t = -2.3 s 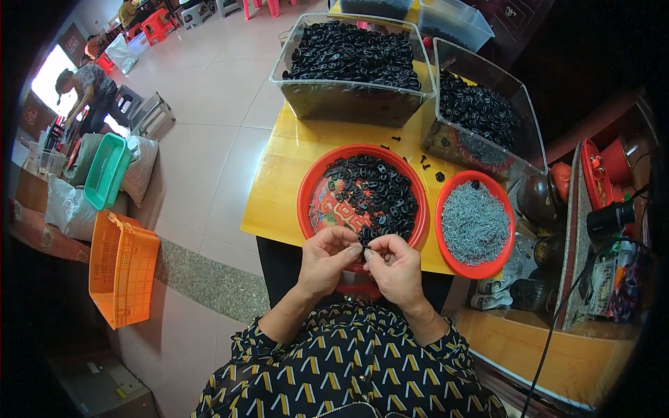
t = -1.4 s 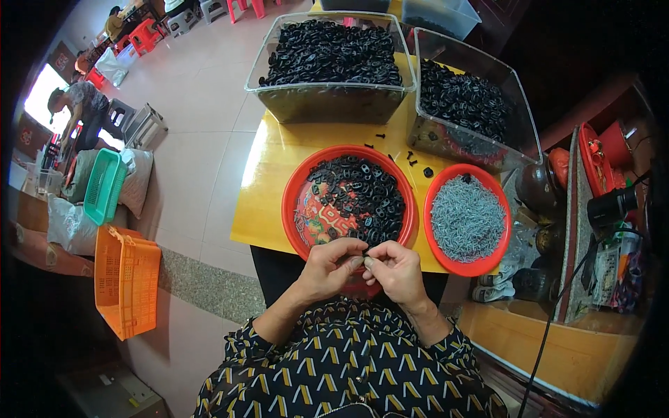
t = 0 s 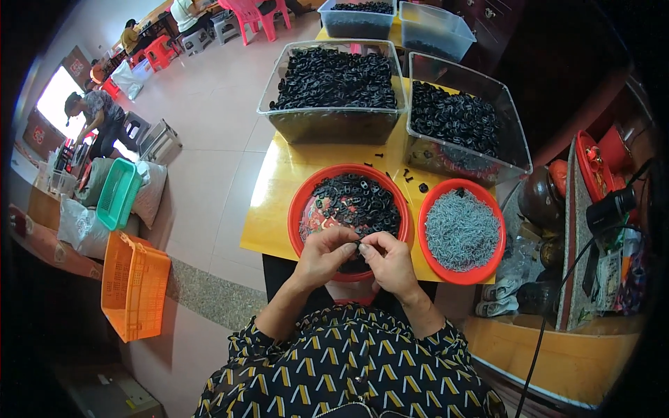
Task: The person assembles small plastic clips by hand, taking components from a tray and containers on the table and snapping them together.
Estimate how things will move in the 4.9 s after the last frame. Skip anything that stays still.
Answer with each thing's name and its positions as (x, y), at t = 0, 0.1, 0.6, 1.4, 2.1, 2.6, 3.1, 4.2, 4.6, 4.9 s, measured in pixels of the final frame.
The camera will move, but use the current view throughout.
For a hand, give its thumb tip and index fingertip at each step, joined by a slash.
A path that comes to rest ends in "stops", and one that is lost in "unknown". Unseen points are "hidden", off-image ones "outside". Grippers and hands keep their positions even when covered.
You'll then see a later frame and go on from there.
left hand: (354, 247)/(357, 239) (355, 250)/(358, 238) (348, 242)/(353, 230) (346, 240)/(351, 230) (338, 237)/(342, 225) (343, 241)/(347, 229) (349, 246)/(355, 234) (352, 253)/(359, 241) (353, 260)/(359, 248) (356, 260)/(362, 251)

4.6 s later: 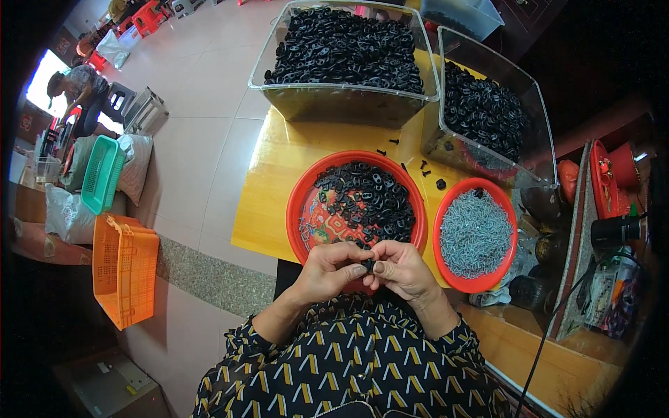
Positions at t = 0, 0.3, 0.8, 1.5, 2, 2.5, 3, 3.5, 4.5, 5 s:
black plastic clip: hidden hidden hidden hidden hidden hidden (357, 247) (361, 248) (366, 252) (372, 253)
left hand: (363, 270)/(371, 257) (366, 269)/(373, 259) (358, 259)/(364, 245) (306, 240)/(305, 226) (327, 235)/(323, 227) (325, 231)/(331, 218) (342, 241)/(345, 239) (351, 250)/(354, 249) (359, 253)/(359, 257) (367, 253)/(365, 259)
right hand: (376, 265)/(370, 259) (376, 263)/(367, 258) (377, 253)/(367, 251) (466, 175)/(461, 165) (383, 223)/(383, 217) (372, 227)/(371, 222) (363, 251)/(363, 244) (364, 256)/(366, 247) (368, 259)/(370, 255) (373, 257)/(373, 254)

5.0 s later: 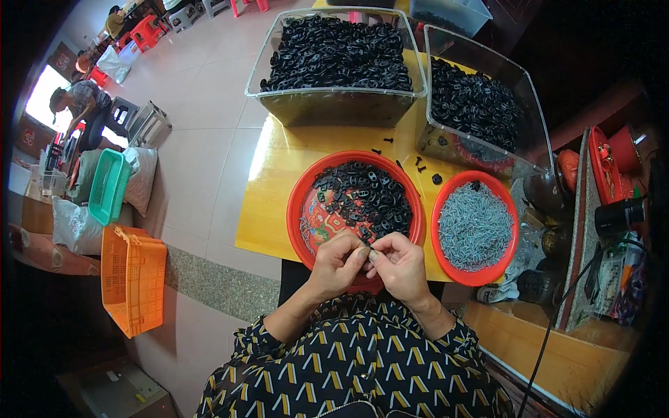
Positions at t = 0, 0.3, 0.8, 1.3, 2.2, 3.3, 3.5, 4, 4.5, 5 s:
black plastic clip: (370, 249) (377, 242) (387, 240) (375, 243) (369, 247) (363, 259) (363, 259) (362, 260) (360, 260) (362, 255)
black plastic clip half: hidden hidden hidden (360, 237) (358, 252) (357, 258) (358, 258) (359, 260) (358, 260) (355, 254)
left hand: (365, 249)/(363, 255) (364, 228)/(367, 226) (359, 201)/(365, 192) (356, 236)/(358, 231) (358, 259)/(362, 245) (355, 267)/(358, 246) (357, 268)/(360, 248) (359, 268)/(363, 250) (356, 268)/(360, 250) (353, 263)/(356, 245)
right hand: (371, 252)/(371, 249) (380, 243)/(382, 240) (391, 241)/(390, 234) (380, 241)/(375, 238) (378, 243)/(371, 241) (372, 258)/(372, 253) (371, 259)/(371, 255) (368, 259)/(368, 255) (369, 259)/(364, 254) (371, 258)/(370, 247)

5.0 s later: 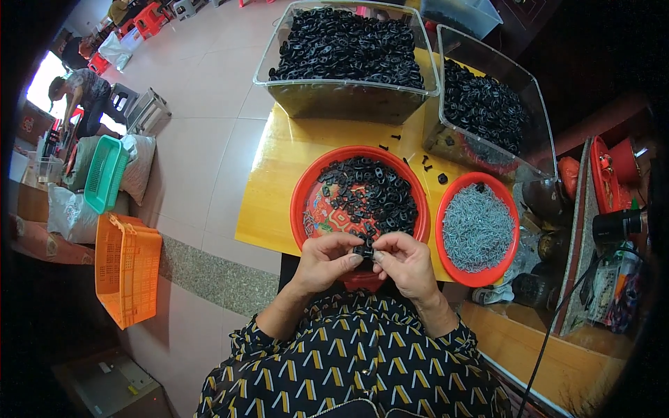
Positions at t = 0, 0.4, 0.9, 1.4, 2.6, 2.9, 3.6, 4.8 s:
left hand: (357, 260)/(360, 242) (358, 257)/(361, 240) (359, 259)/(361, 240) (361, 261)/(363, 243) (363, 263)/(368, 251) (364, 265)/(367, 250) (359, 259)/(361, 239) (331, 207)/(333, 197)
right hand: (376, 255)/(375, 244) (377, 257)/(376, 247) (383, 249)/(379, 244) (377, 254)/(375, 248) (375, 257)/(371, 249) (373, 256)/(371, 251) (376, 246)/(367, 243) (392, 220)/(394, 213)

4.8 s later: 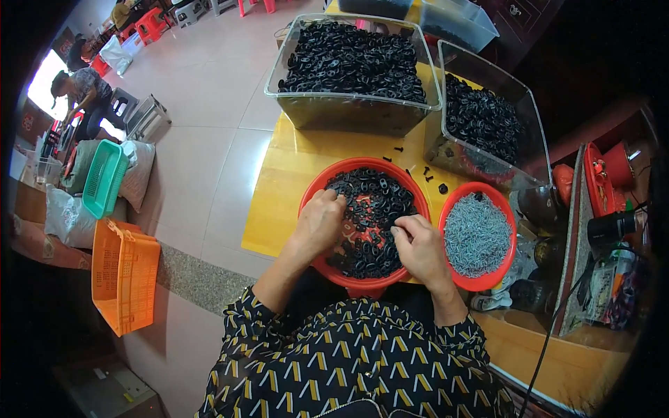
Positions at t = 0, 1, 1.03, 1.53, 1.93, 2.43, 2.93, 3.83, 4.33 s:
black plastic clip: hidden (371, 247) (371, 247) (376, 252) (373, 250) (374, 249) (378, 254) (398, 251) (389, 243)
left hand: (338, 217)/(339, 207) (356, 247)/(356, 240) (357, 249)/(357, 242) (361, 253)/(361, 236) (362, 252)/(361, 237) (366, 254)/(365, 242) (371, 257)/(375, 249) (377, 206)/(381, 195) (368, 246)/(370, 235)
right hand: (397, 229)/(400, 222) (378, 242)/(374, 241) (379, 242)/(374, 241) (380, 253)/(376, 250) (377, 255)/(376, 251) (378, 255)/(379, 251) (380, 256)/(378, 253) (405, 251)/(400, 246) (397, 243)/(391, 236)

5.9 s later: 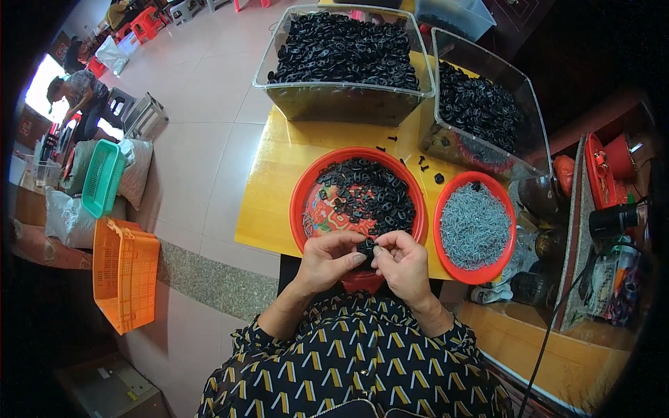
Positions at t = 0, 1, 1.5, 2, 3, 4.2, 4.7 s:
black plastic clip: (367, 248) (368, 258) (368, 254) (414, 196) hidden hidden hidden
left hand: (362, 258)/(364, 239) (363, 264)/(370, 249) (364, 261)/(370, 245) (343, 250)/(342, 230) (327, 236)/(325, 230) (350, 241)/(350, 236) (353, 244)/(354, 237)
right hand: (375, 250)/(376, 244) (377, 259)/(373, 249) (376, 254)/(371, 247) (430, 200)/(425, 196) (370, 220)/(367, 217) (375, 243)/(367, 238) (374, 245)/(367, 238)

